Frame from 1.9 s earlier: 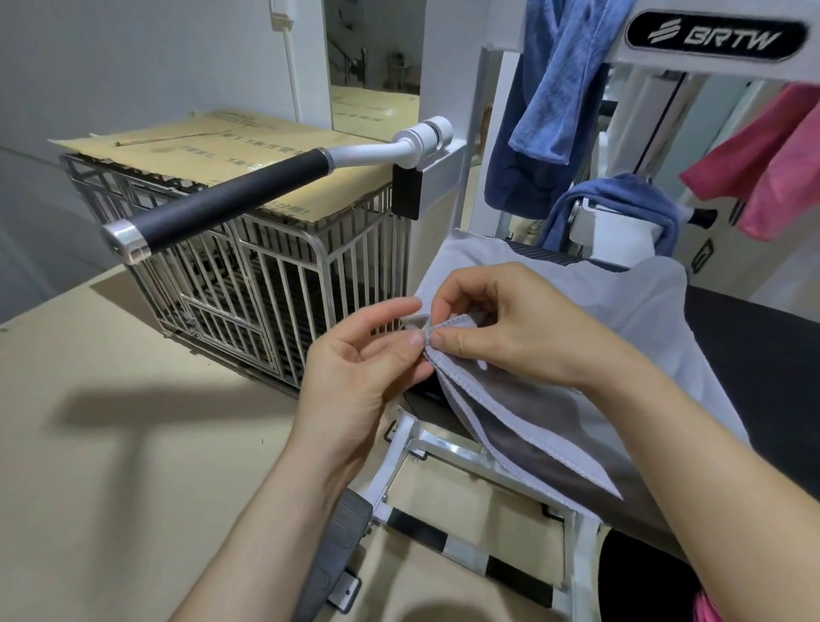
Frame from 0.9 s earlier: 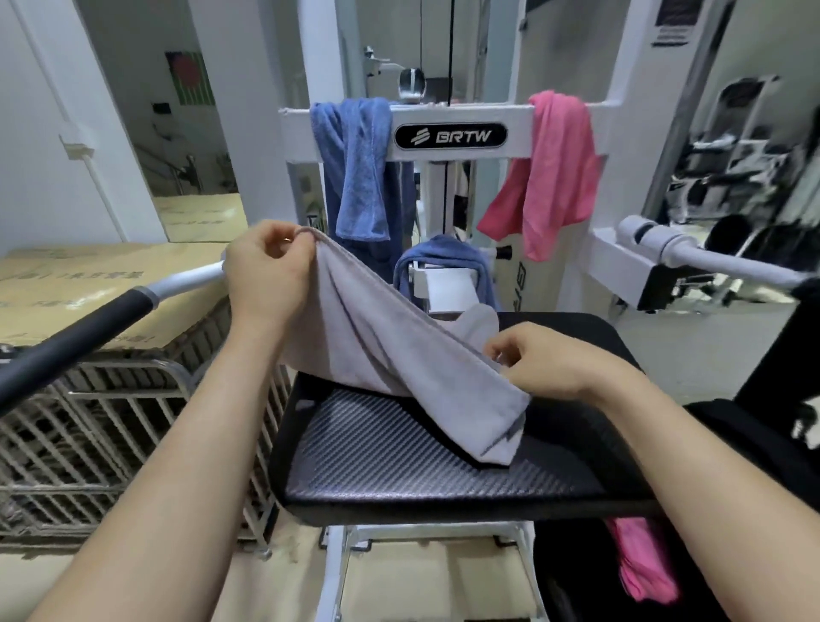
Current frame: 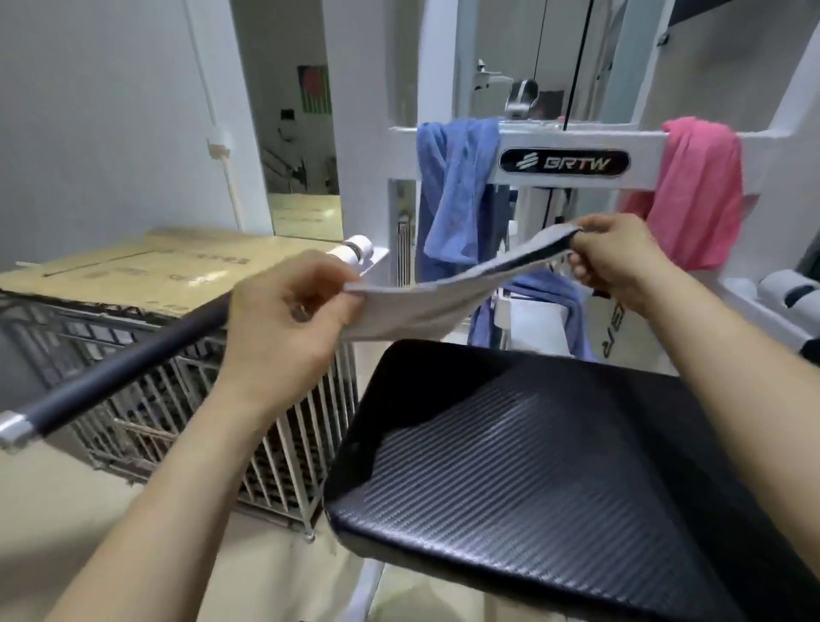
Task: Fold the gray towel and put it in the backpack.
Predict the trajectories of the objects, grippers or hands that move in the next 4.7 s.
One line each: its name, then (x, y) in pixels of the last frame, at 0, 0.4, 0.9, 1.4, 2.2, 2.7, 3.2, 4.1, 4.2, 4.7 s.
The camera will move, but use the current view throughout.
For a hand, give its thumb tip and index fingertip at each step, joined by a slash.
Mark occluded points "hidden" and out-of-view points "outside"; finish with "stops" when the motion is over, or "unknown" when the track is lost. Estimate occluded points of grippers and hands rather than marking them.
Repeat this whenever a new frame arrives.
gray towel: (455, 292) (500, 430) (564, 476) (563, 458) (559, 458) (514, 450) (513, 464) (569, 532) (564, 519) (511, 459)
left hand: (358, 291)/(369, 289) (670, 591)/(661, 587) (441, 465)/(435, 427) (390, 494)/(390, 455) (392, 495)/(397, 484) (348, 496)/(361, 486) (371, 559)/(402, 498) outside/(438, 604) (389, 605)/(406, 586) (382, 416)/(388, 416)
right hand: (574, 245)/(559, 237) (623, 345)/(613, 344) (555, 452)/(539, 435) (421, 503)/(432, 506) (414, 530)/(414, 519) (550, 594)/(562, 576) outside/(627, 612) outside outside (674, 457)/(678, 458)

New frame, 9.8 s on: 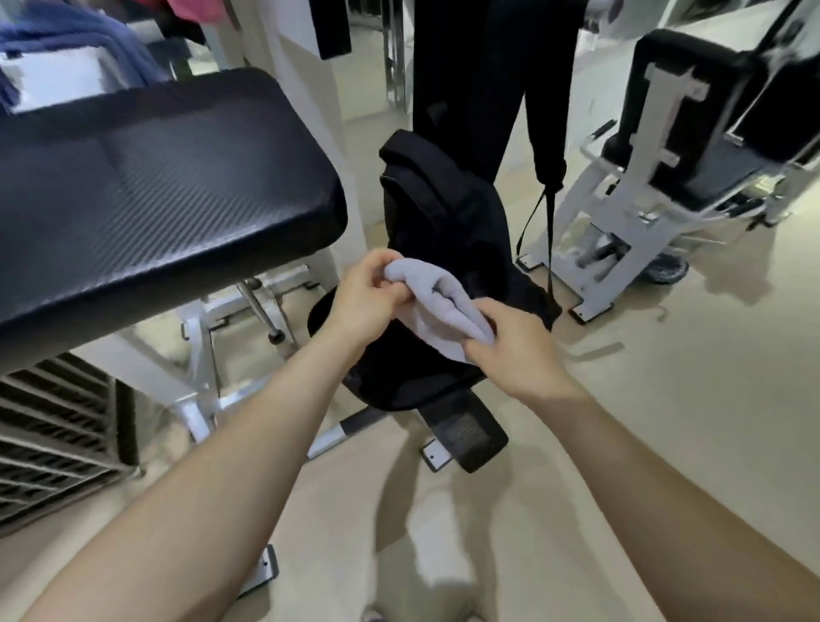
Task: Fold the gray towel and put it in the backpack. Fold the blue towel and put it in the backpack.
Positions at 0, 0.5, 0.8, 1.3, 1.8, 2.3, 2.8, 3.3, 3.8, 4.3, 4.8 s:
gray towel: (439, 308) (421, 328) (444, 326) (471, 355) (442, 343) (464, 350) stops
left hand: (409, 290)/(414, 268) (405, 318)/(406, 300) (420, 299)/(431, 294) (434, 328)/(443, 315) (409, 310)/(422, 310) (262, 253)/(301, 227) outside outside outside outside outside
right hand: (470, 336)/(460, 326) (428, 364)/(422, 338) (437, 355)/(439, 336) (442, 363)/(444, 353) (432, 314)/(428, 309) (311, 180)/(291, 167) outside outside outside outside (0, 111)/outside

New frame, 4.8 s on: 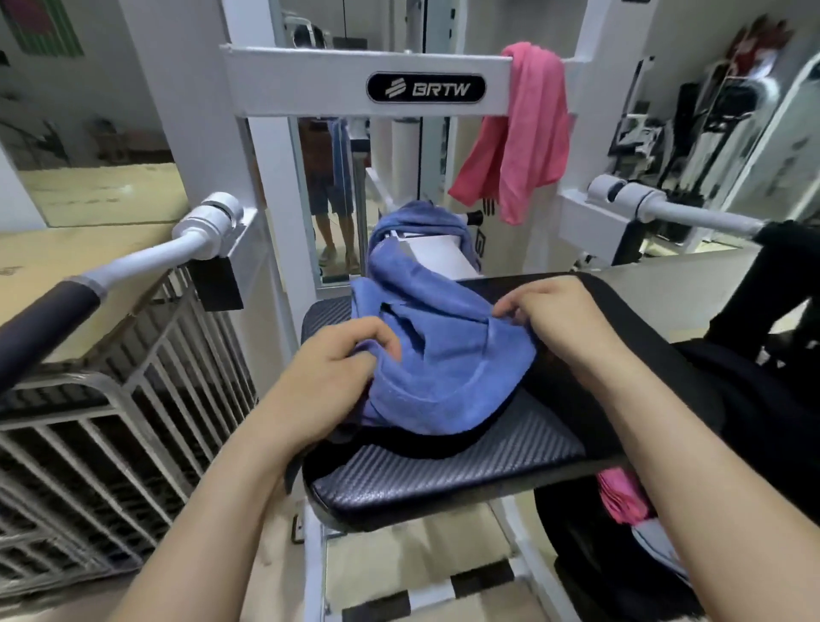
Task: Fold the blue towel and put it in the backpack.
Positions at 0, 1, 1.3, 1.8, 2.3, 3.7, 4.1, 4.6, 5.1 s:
blue towel with lettering: (436, 344) (450, 289) (463, 339) (508, 406) (504, 398) (451, 361) (430, 371) (434, 384) (486, 344)
left hand: (363, 364)/(397, 368) (287, 303)/(304, 284) (491, 361)/(477, 359) (584, 299)/(566, 332) (534, 258)/(533, 259) (441, 439)/(444, 392) (334, 390)/(354, 375) (469, 352)/(459, 349) (494, 355)/(485, 359)
right hand: (519, 313)/(487, 312) (602, 266)/(600, 287) (580, 333)/(558, 306) (579, 345)/(593, 342) (610, 317)/(600, 309) (488, 324)/(473, 299) (421, 329)/(429, 337) (464, 304)/(468, 334) (580, 244)/(584, 269)

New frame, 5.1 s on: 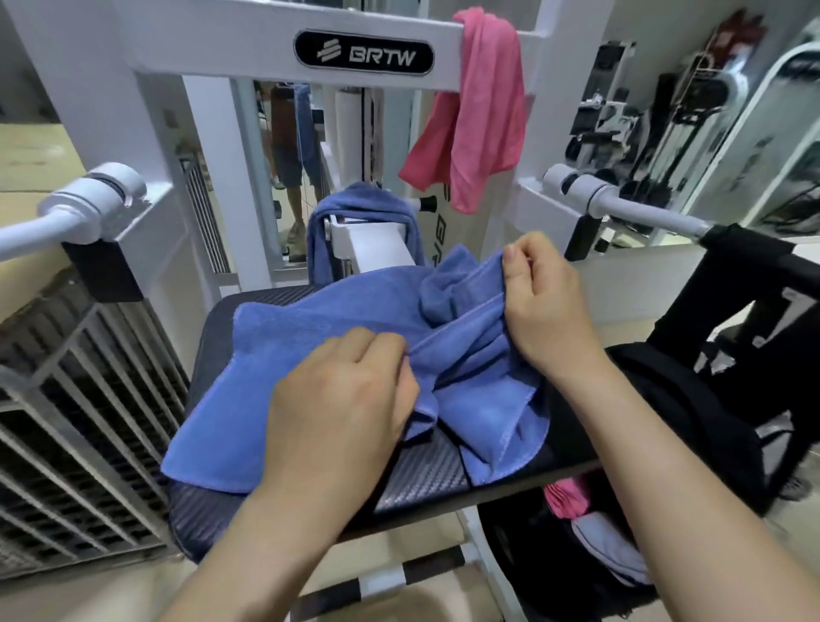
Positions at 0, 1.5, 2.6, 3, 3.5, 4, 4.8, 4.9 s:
blue towel with lettering: (404, 353) (577, 345) (406, 255) (424, 351) (402, 392) (433, 368) (408, 364) (403, 365)
left hand: (399, 372)/(391, 375) (673, 164)/(684, 157) (292, 287)/(317, 284) (334, 440)/(342, 436) (238, 293)/(244, 285) (241, 273)/(236, 276) (255, 276)/(244, 279) (251, 275)/(240, 279)
right hand: (508, 245)/(511, 274) (583, 360)/(587, 365) (548, 276)/(522, 274) (570, 366)/(572, 379) (391, 314)/(379, 313) (234, 399)/(254, 361) (300, 536)/(305, 472) (338, 515)/(309, 476)

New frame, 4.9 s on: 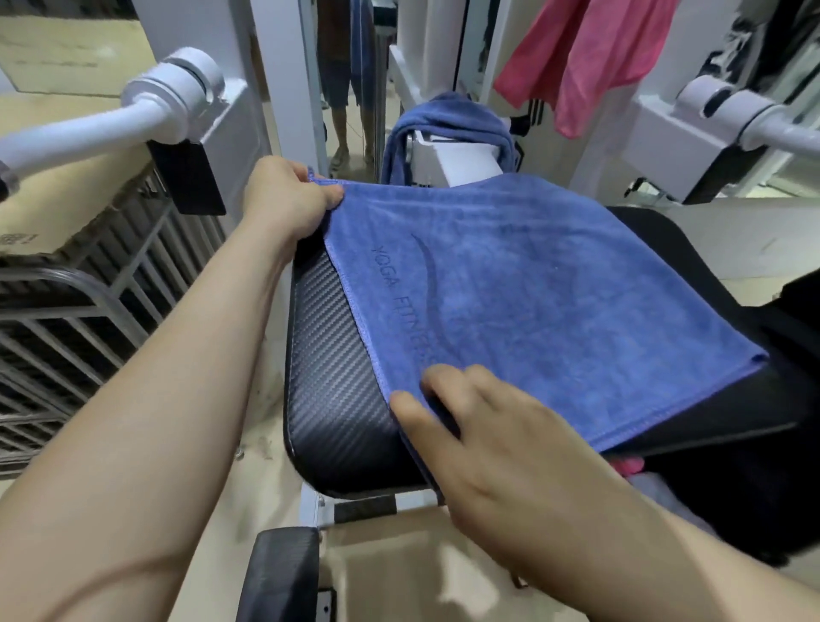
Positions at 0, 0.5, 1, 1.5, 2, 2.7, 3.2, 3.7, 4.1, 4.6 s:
blue towel with lettering: (519, 308) (500, 324) (510, 367) (555, 317) (561, 314) (551, 317) (552, 256) (551, 271) (572, 255) (649, 279)
left hand: (341, 192)/(327, 198) (295, 279)/(301, 263) (288, 261)/(307, 265) (463, 172)/(436, 200) (475, 161)/(457, 185) (483, 191)/(436, 208) (417, 190)/(400, 141) (461, 268)/(439, 217) (574, 174)/(552, 110) (683, 226)/(702, 164)
right hand: (455, 461)/(419, 417) (575, 481)/(551, 464) (660, 517)/(604, 450) (721, 340)/(695, 323) (660, 345)/(675, 295) (673, 336)/(681, 301) (694, 224)/(700, 205) (497, 271)/(502, 219) (612, 278)/(597, 240) (673, 238)/(672, 211)

